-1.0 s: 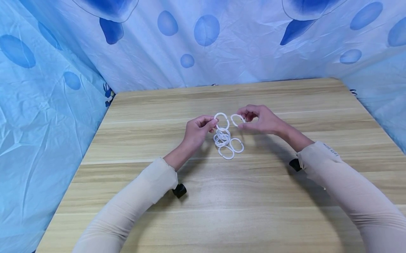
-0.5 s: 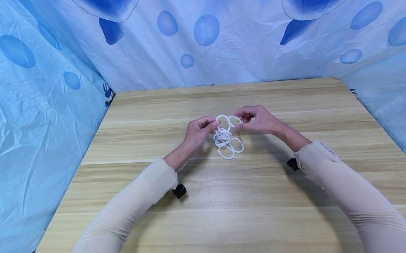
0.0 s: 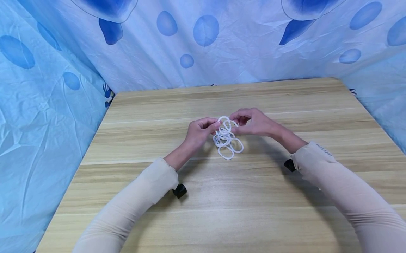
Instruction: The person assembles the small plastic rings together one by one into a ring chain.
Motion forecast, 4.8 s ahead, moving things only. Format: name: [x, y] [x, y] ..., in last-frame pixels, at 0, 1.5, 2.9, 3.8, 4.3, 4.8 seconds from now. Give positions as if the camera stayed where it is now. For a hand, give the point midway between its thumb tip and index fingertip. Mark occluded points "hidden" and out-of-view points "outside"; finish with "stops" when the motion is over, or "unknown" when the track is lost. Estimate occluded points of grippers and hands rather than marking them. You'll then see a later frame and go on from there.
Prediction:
white plastic ring: [231, 126] [225, 130] [217, 113] stops
left hand: [216, 123] [219, 129] [209, 117] stops
right hand: [228, 125] [222, 130] [238, 141] [230, 147] stops

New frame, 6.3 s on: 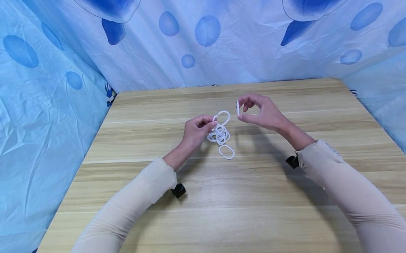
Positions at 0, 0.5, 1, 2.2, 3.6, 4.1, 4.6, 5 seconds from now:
white plastic ring: [238, 109] [227, 110] [222, 118] [219, 120] [215, 117] stops
left hand: [213, 121] [216, 124] [217, 124] [212, 118] [207, 115] stops
right hand: [235, 110] [225, 111] [219, 120] [219, 121] [221, 156] [222, 157] [223, 156] [223, 150]

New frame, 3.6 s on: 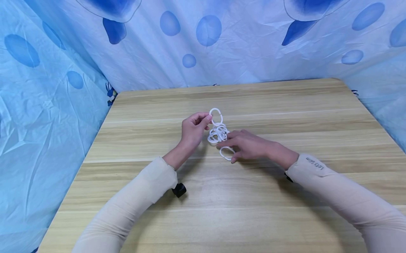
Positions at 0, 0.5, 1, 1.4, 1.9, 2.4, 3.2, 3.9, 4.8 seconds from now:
white plastic ring: [216, 117] [216, 117] [216, 117] [216, 117] [217, 118] [220, 119] [222, 121] [221, 128] hidden
white plastic ring: [228, 153] [228, 152] [231, 153] [231, 149] [236, 139] [239, 126] [234, 122] [230, 125] [228, 130]
left hand: [208, 115] [208, 116] [209, 116] [209, 116] [210, 116] [212, 118] [214, 120] [214, 121] [218, 124]
right hand: [221, 156] [222, 157] [224, 156] [224, 150] [228, 139] [232, 126] [227, 122] [223, 125] [221, 128]

